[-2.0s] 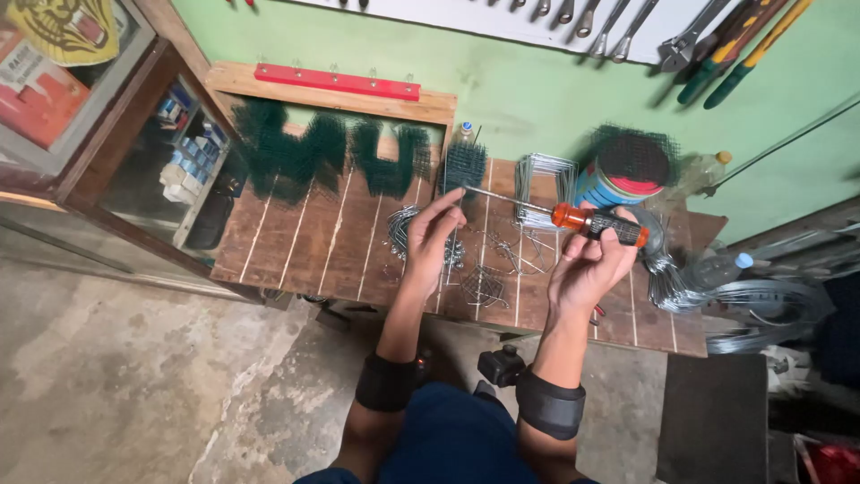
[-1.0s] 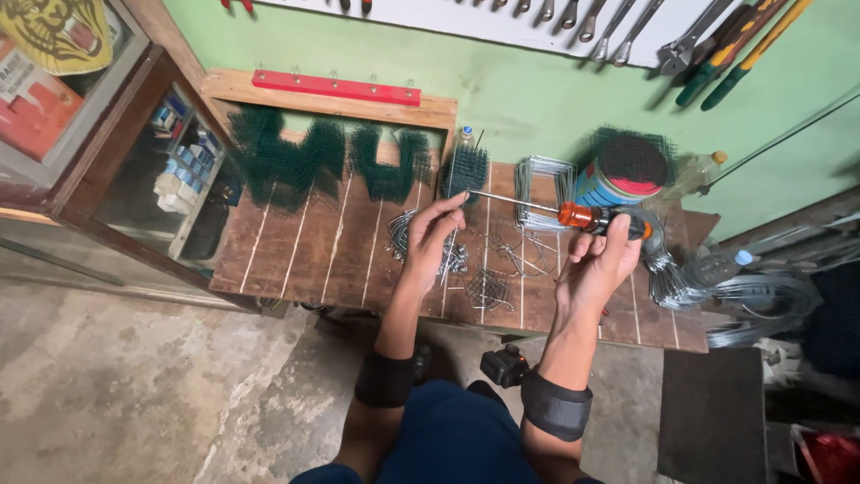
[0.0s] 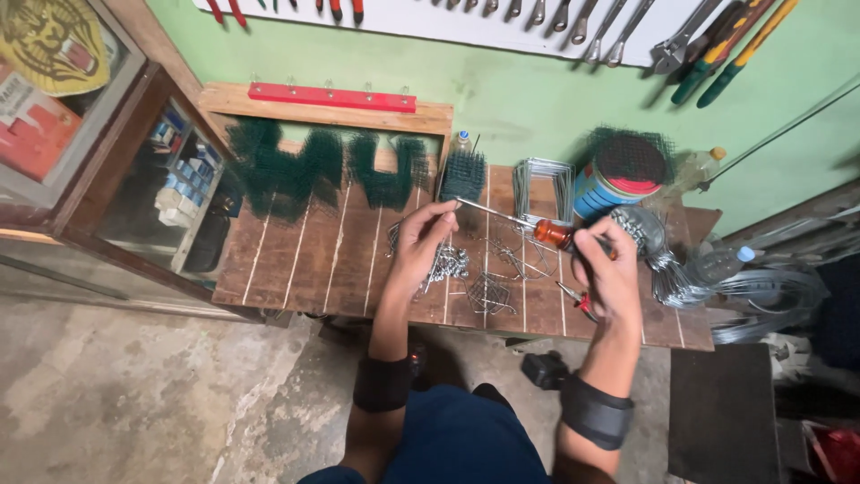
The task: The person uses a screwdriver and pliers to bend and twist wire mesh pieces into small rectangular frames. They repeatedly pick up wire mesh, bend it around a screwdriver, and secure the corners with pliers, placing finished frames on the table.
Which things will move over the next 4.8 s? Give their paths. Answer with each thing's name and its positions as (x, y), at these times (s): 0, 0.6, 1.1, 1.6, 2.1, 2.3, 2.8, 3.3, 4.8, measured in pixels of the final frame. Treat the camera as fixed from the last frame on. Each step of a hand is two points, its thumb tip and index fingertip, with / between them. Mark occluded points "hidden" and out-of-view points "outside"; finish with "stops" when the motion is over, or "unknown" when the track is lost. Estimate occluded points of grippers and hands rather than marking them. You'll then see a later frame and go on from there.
orange and black screwdriver: (542, 230) (540, 231) (542, 244) (544, 224) (543, 241) (546, 238) (544, 256) (577, 234) (540, 213)
long bent steel wire: (450, 219) (454, 218) (460, 217) (460, 218) (467, 218) (467, 219) (476, 224) (490, 247) (448, 242)
left hand: (451, 219)/(457, 204) (454, 218)/(460, 202) (460, 217)/(466, 204) (464, 215)/(471, 197) (469, 219)/(480, 202) (469, 220)/(479, 204) (479, 224)/(488, 207) (490, 244)/(498, 231) (494, 247)/(493, 237)
right hand: (581, 234)/(588, 246) (554, 239)/(547, 249) (549, 262)/(529, 220) (550, 243)/(523, 217) (546, 249)/(529, 239) (544, 249)/(537, 227) (531, 280)/(518, 260) (566, 260)/(589, 251) (550, 197)/(546, 187)

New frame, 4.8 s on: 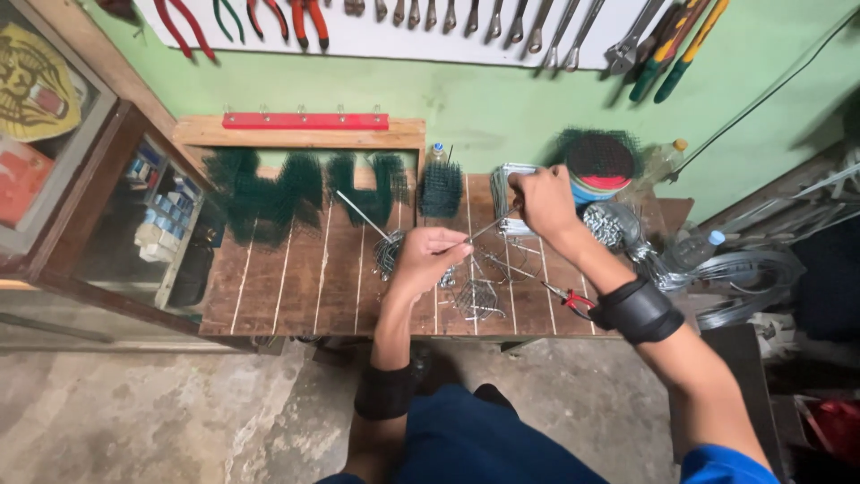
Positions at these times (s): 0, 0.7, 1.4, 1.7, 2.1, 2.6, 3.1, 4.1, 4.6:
orange and black screwdriver: (511, 214) (488, 233) (535, 271) (554, 299) (560, 299) (566, 288) (568, 282) (574, 287) (574, 287)
long bent steel wire: (423, 249) (422, 251) (434, 233) (414, 226) (451, 234) (479, 249) (488, 257) (562, 229) (573, 229)
left hand: (468, 250)/(466, 240) (473, 250)/(470, 240) (436, 231)/(436, 217) (410, 214)/(415, 215) (448, 222)/(451, 223) (475, 237)/(477, 237) (487, 247)/(486, 238) (563, 216)/(571, 202) (578, 232)/(573, 207)
right hand: (518, 198)/(514, 188) (475, 238)/(484, 233) (527, 272)/(535, 270) (553, 307)/(563, 293) (579, 322)/(574, 305) (568, 297)/(572, 287) (572, 285)/(580, 279) (579, 251)/(573, 216) (613, 232)/(607, 207)

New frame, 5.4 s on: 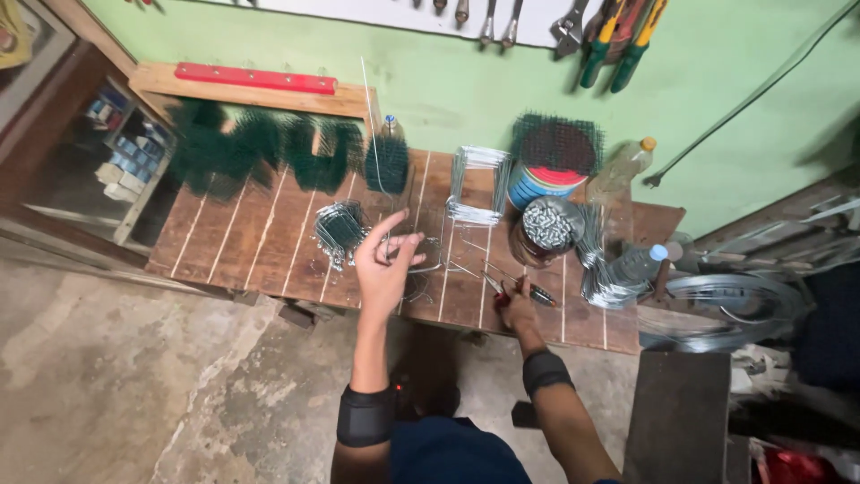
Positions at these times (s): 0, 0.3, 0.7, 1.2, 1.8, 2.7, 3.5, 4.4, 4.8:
red-handled needle-nose pliers: (503, 297) (502, 294) (503, 298) (508, 298) (516, 277) (375, 215) (369, 226) (352, 241) (365, 241)
long bent steel wire: (392, 239) (384, 237) (359, 250) (329, 236) (286, 204) (293, 200) (304, 209) stops
left hand: (414, 238)/(404, 211) (404, 237)/(392, 211) (379, 243)/(366, 219) (346, 237)/(333, 213) (303, 207)/(291, 185) (305, 196)/(301, 169) (318, 209)/(316, 183) (317, 217)/(320, 187) (321, 220)/(319, 186)
right hand: (497, 302)/(501, 281) (497, 305)/(503, 280) (496, 308)/(508, 291) (499, 302)/(514, 293) (513, 282)/(521, 278) (388, 210)/(371, 211) (421, 210)/(369, 229) (359, 239)/(350, 237) (358, 239)/(362, 242)

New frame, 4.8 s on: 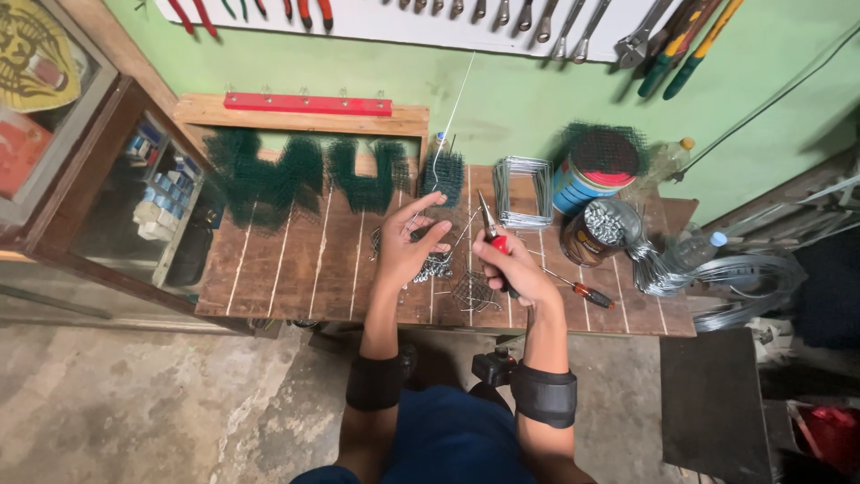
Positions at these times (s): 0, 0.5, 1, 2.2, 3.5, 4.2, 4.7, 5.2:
orange and black screwdriver: (578, 288) (578, 288) (578, 288) (578, 288) (578, 288) (562, 269) (565, 277) (579, 276)
red-handled needle-nose pliers: (496, 241) (503, 240) (544, 233) (738, 231) (583, 269) (588, 281) stops
long bent steel wire: (426, 222) (430, 219) (430, 218) (542, 242) (494, 242) (497, 238) (495, 237) (461, 230)
left hand: (446, 225)/(441, 192) (444, 222)/(437, 192) (446, 223)/(437, 192) (554, 250)/(551, 215) (505, 237)/(467, 217) (517, 236)/(471, 214) (515, 234)/(469, 208) (481, 231)/(437, 203)
right hand: (479, 240)/(480, 244) (478, 249)/(483, 244) (507, 228)/(504, 219) (602, 236)/(612, 233) (560, 277)/(564, 262) (565, 278)/(570, 269) (571, 286)/(582, 275) (583, 285)/(595, 276)

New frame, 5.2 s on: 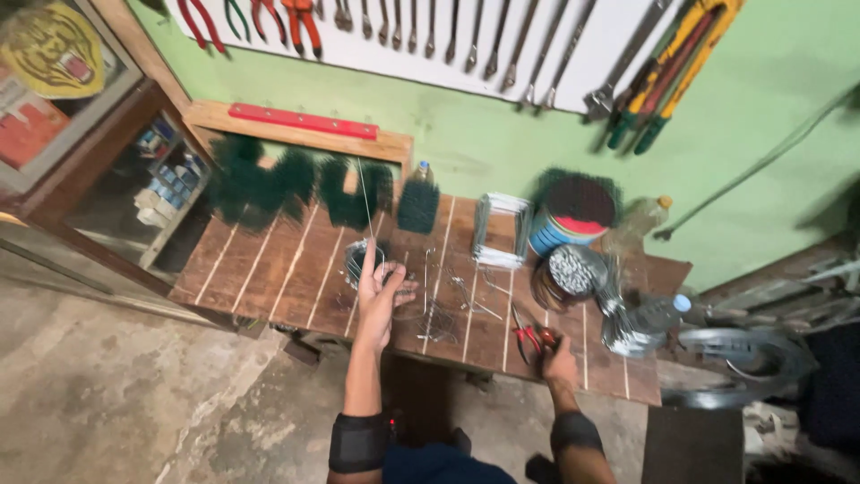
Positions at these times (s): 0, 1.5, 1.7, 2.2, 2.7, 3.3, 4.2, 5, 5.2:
orange and black screwdriver: (546, 336) (301, 174) (299, 175) (290, 185) (283, 187) (278, 191) (170, 178) (276, 239) (133, 203)
long bent steel wire: (387, 269) (373, 214) (375, 216) (366, 217) (365, 219) (356, 221) (350, 231) (333, 237) (333, 235)
left hand: (402, 273)/(371, 240) (385, 241)/(370, 192) (384, 246)/(373, 196) (378, 244)/(364, 196) (377, 246)/(365, 198) (368, 247)/(354, 200) (354, 246)/(354, 220) (333, 231)/(338, 228) (337, 229)/(339, 228)
right hand: (545, 346)/(560, 339) (489, 226)/(492, 215) (489, 228)/(491, 218) (484, 235)/(490, 222) (475, 237)/(485, 222) (451, 244)/(468, 225) (427, 259)/(437, 244) (372, 269)/(366, 245) (407, 267)/(391, 258)

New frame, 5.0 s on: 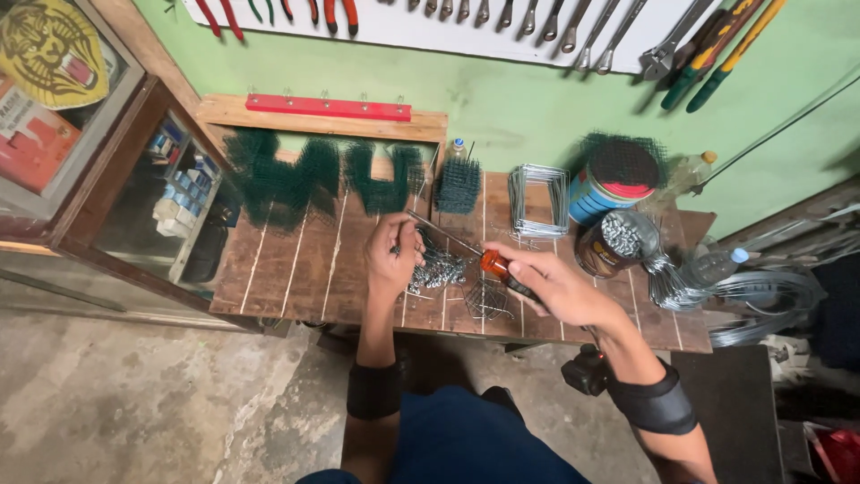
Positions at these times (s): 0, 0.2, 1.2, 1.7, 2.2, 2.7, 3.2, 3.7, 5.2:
orange and black screwdriver: (489, 261) (488, 261) (488, 260) (480, 260) (502, 251) (540, 275) (546, 290) (543, 287) (626, 225)
long bent steel wire: (411, 231) (411, 229) (422, 223) (423, 232) (412, 219) (435, 217) (466, 217) (503, 234) (588, 270)
left hand: (411, 225)/(414, 221) (415, 222)/(416, 221) (420, 219)/(420, 216) (423, 225)/(421, 227) (414, 219)/(421, 222) (428, 218)/(438, 218) (469, 221)/(469, 193) (501, 236)/(504, 207) (603, 260)/(603, 258)
right hand: (511, 268)/(496, 243) (517, 257)/(484, 247) (497, 275)/(480, 245) (512, 294)/(475, 247) (513, 276)/(499, 231) (535, 289)/(542, 268) (545, 298)/(549, 283) (539, 304)/(550, 284) (603, 255)/(614, 233)

